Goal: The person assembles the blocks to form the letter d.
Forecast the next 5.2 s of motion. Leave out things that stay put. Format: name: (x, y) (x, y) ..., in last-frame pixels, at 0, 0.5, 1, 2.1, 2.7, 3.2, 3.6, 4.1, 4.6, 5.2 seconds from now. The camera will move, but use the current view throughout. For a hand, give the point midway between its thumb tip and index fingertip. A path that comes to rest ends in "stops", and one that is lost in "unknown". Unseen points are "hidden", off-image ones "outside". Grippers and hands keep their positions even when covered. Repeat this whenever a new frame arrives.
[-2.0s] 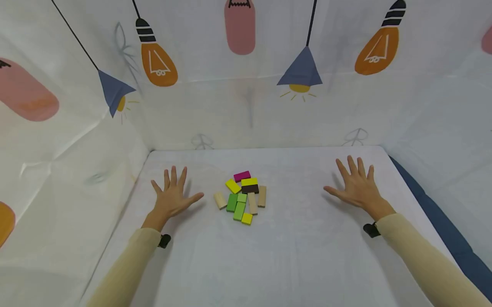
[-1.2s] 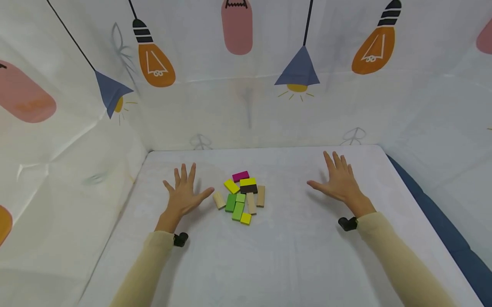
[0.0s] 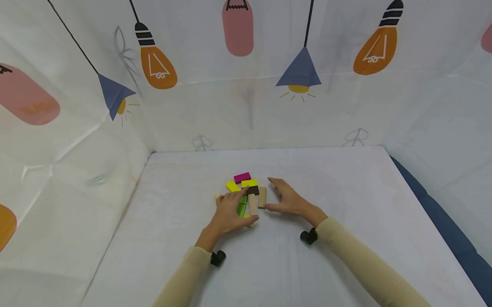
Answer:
long pale wooden block: (253, 205) (253, 204) (253, 203) (255, 202) (266, 203) (274, 207) (280, 212) (289, 215) (296, 214) (298, 214)
long tan wooden block: (262, 197) (262, 197) (262, 196) (274, 193) (287, 189) (292, 188) (296, 188) (300, 187) (304, 186) (304, 188)
left hand: (253, 203) (256, 203) (254, 206) (258, 203) (269, 205) (277, 210) (283, 214) (293, 217) (299, 217) (299, 216)
right hand: (267, 193) (263, 196) (263, 198) (276, 196) (291, 191) (295, 191) (299, 189) (304, 188) (308, 188) (308, 190)

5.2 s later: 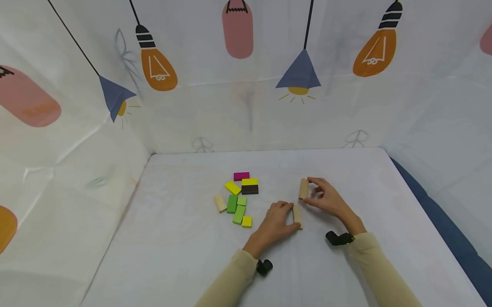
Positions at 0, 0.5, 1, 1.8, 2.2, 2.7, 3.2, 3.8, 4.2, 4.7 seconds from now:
long tan wooden block: (304, 189) (298, 194) stops
left hand: (299, 217) (299, 218) (299, 218) (299, 217) (299, 217) (293, 213) (277, 211) (250, 191) (236, 185) (236, 187)
right hand: (308, 191) (302, 195) (300, 196) (299, 196) (298, 196) (298, 195) (298, 205) stops

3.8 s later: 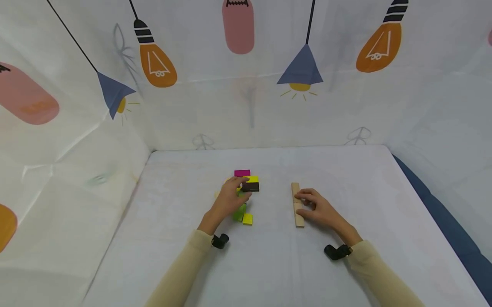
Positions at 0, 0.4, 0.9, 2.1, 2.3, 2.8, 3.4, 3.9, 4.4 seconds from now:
yellow rectangular block: (233, 185) (233, 185) (235, 186) (233, 185) (232, 185) (235, 177) (245, 174) (258, 174) (268, 172)
left hand: (251, 189) (237, 183) (236, 185) (234, 185) (234, 185) (235, 178) (247, 174) (261, 175) (271, 174)

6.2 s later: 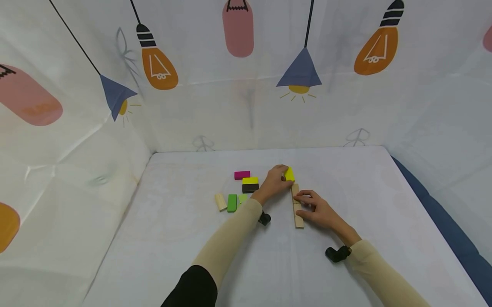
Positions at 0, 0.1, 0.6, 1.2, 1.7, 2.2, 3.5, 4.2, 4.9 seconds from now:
left hand: (293, 176) (293, 175) (296, 175) (296, 177) (296, 177) (293, 177) (250, 171) (246, 170) (232, 168)

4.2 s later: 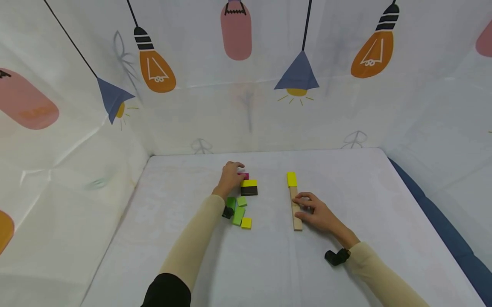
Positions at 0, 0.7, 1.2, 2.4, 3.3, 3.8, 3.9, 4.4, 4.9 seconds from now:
magenta block: (244, 177) (232, 176) (231, 177) (227, 174) (228, 171) (240, 168) (243, 168) (260, 168) (269, 169)
left hand: (245, 172) (231, 171) (230, 174) (226, 175) (228, 172) (241, 169) (244, 169) (262, 170) (271, 171)

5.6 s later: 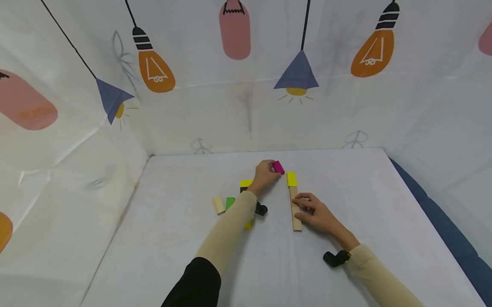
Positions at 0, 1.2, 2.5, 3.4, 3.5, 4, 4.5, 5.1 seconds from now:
magenta block: (278, 167) (289, 166) stops
left hand: (279, 169) (289, 165) (282, 167) (258, 177) (258, 178) (253, 185) (253, 186) (252, 181)

